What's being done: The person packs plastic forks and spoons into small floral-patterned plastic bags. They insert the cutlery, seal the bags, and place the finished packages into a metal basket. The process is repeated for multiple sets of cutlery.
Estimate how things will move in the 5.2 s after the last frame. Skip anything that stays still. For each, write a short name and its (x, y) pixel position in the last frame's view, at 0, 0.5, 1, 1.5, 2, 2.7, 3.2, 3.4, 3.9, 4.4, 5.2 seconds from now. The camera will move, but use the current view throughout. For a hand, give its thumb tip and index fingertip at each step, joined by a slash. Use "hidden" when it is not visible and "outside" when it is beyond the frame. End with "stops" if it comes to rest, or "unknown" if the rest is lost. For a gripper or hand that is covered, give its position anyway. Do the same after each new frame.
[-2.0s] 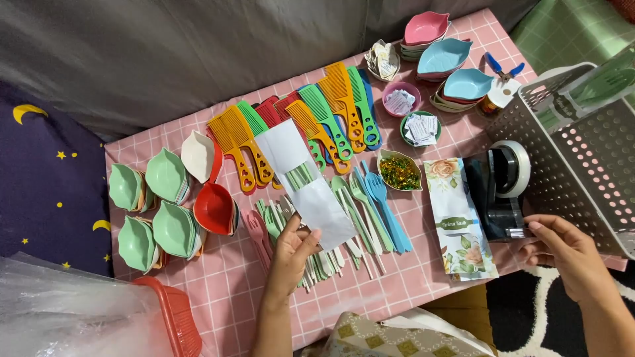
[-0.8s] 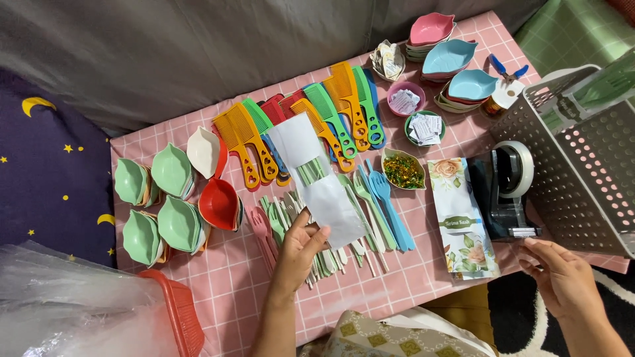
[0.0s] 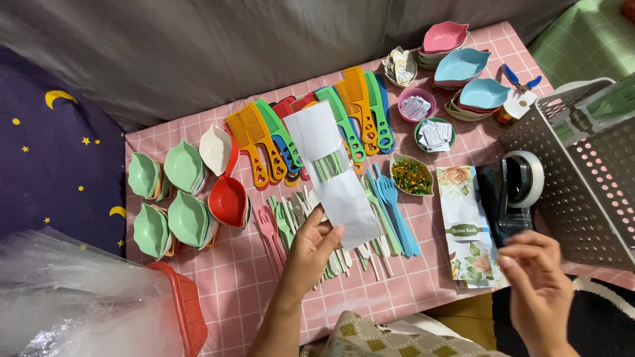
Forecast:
floral packet of green cutlery: (332, 175) (338, 167) (336, 169) (351, 178) (387, 207) (372, 202) (351, 225) (354, 228) (319, 198) (320, 198) (325, 198)
left hand: (339, 229)/(322, 204) (349, 227)/(342, 188) (351, 230)/(346, 190) (356, 241)/(360, 217) (328, 235)/(341, 208) (357, 252)/(356, 231) (341, 209)/(337, 205) (343, 208)/(341, 206) (297, 191)/(296, 187) (295, 190)/(294, 183) (342, 256)/(339, 246)
right hand: (500, 262)/(501, 253) (368, 229)/(368, 224) (364, 223)/(367, 219) (382, 209)/(387, 188) (373, 214)/(364, 202) (386, 178)/(383, 193) (363, 203)/(364, 215) (366, 203)/(367, 213) (361, 247)/(352, 226) (352, 252)/(351, 244) (357, 247)/(355, 249)

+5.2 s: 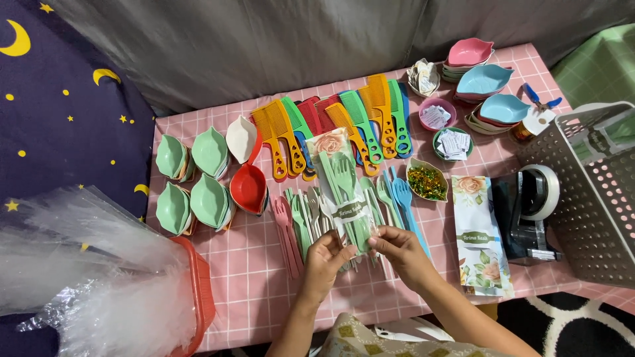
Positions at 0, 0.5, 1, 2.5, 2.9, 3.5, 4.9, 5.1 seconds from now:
floral packet of green cutlery: (343, 192) (356, 203) (367, 223) outside outside outside outside outside
left hand: (355, 249)/(352, 239) (358, 257)/(357, 252) (351, 247)/(351, 232) (248, 227)/(259, 223) stops
right hand: (370, 243)/(368, 244) (380, 247)/(379, 246) (385, 234)/(383, 232) (559, 230)/(558, 215) unknown

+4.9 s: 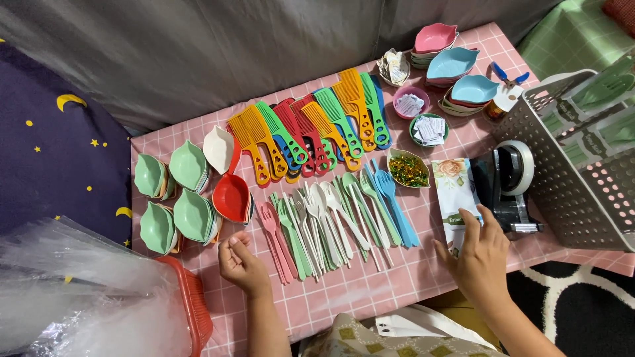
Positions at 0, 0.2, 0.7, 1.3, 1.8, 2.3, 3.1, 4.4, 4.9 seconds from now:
floral card with peach rose and green label: (460, 210) (460, 210) (462, 209) (359, 205) (358, 216) (359, 217) (358, 232) stops
red basket of clear plastic bags: (139, 307) (139, 307) (139, 307) (139, 307) (139, 307) (139, 307) (139, 307) (129, 330) (130, 332)
left hand: (231, 241)/(244, 236) (231, 240)/(244, 236) (235, 238)/(247, 234) (357, 228)/(357, 225) (347, 223)/(351, 228) (351, 232)/(348, 241) (350, 225)/(344, 234) (227, 279)/(199, 271) (196, 256)/(135, 253)
right hand: (436, 244)/(464, 213) (439, 240)/(461, 211) (452, 240)/(474, 210) (364, 253)/(380, 230) (375, 218)/(373, 222) (374, 225)/(375, 232) (367, 206)/(363, 209) (371, 222)/(377, 230) (369, 224)/(374, 232)

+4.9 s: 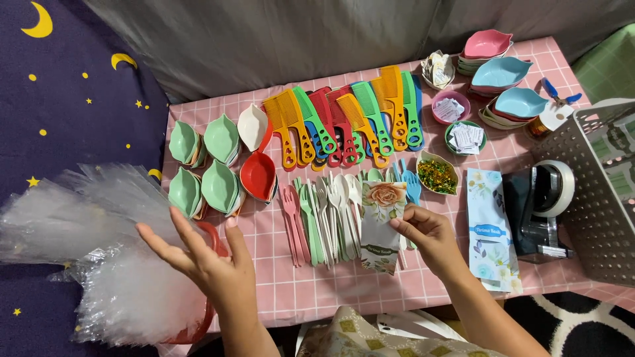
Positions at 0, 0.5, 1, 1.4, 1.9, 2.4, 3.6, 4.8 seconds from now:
floral card with peach rose and green label: (382, 228) (379, 228) (380, 229) (393, 217) (400, 200) (395, 210) (505, 114) (458, 122)
clear plastic bag: hidden hidden (132, 214) (202, 272) (365, 219) (368, 215) (354, 214) (362, 218)
left hand: (226, 223)/(173, 210) (213, 226)/(168, 216) (178, 228)/(112, 235) (269, 344)/(167, 317) (409, 243)/(370, 200) (375, 219)/(356, 192) (356, 197)/(361, 199) (367, 205)/(372, 204)
right hand: (394, 222)/(398, 231) (391, 224)/(395, 232) (393, 224)/(397, 231) (411, 209)/(425, 179) (406, 232)/(402, 196) (404, 199)/(398, 203) (514, 126)/(555, 90) (471, 133)/(501, 99)

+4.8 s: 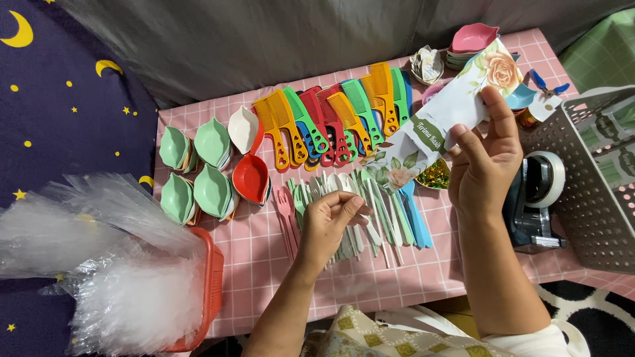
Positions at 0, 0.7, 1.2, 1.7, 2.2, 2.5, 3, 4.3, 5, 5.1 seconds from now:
floral card with peach rose and green label: (446, 117) (454, 129) (449, 131) (399, 147) (389, 156) (380, 165) (350, 178) (305, 185) (311, 185) (312, 185)
clear plastic bag: (355, 216) (354, 216) (354, 216) (349, 228) (347, 230) (347, 229) (342, 215) (308, 215) (314, 215) (315, 215)
white plastic spoon: hidden hidden hidden hidden hidden hidden hidden (345, 205) (360, 183) (364, 179)
left hand: (360, 203)/(365, 202) (359, 202)/(363, 204) (360, 201)/(364, 205) (356, 196)/(357, 200) (351, 193)/(353, 196) (349, 192)/(351, 195) (340, 165)/(343, 173) (278, 172)/(325, 175) (283, 169)/(333, 173) (283, 169)/(334, 173)
right hand: (459, 127)/(488, 93) (461, 141)/(495, 107) (458, 144)/(490, 108) (401, 158)/(417, 120) (388, 168)/(405, 132) (390, 155)/(429, 104) (369, 144)/(368, 111) (340, 177)/(336, 168) (381, 141)/(373, 132) (384, 137)/(378, 130)

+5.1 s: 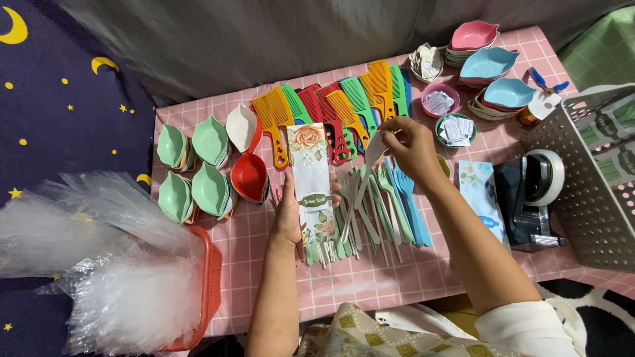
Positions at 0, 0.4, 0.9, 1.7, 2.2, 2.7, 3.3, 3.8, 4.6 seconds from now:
floral card with peach rose and green label: (312, 183) (334, 190) (352, 180) (350, 190) (351, 191) (353, 189) (353, 194) (346, 194) (311, 187)
clear plastic bag: (315, 213) (332, 214) (346, 210) (345, 216) (346, 216) (347, 216) (347, 218) (342, 218) (312, 214)
white plastic spoon: (364, 177) (405, 166) (406, 163) (401, 126) (380, 151) (379, 152) (370, 169) (353, 189) (318, 194)
left hand: (282, 167)/(333, 170) (306, 173)/(351, 182) (324, 178)/(363, 187) (330, 176)/(369, 191) (328, 172)/(371, 205) (331, 177)/(369, 208) (335, 171)/(374, 200) (328, 176)/(360, 194) (290, 173)/(332, 184)
right hand: (385, 135)/(378, 128) (384, 128)/(380, 126) (376, 127)/(374, 125) (439, 85)/(446, 78) (404, 106)/(408, 101) (406, 108)/(410, 103) (385, 125)/(385, 119) (361, 150)/(361, 145) (350, 169)/(350, 166)

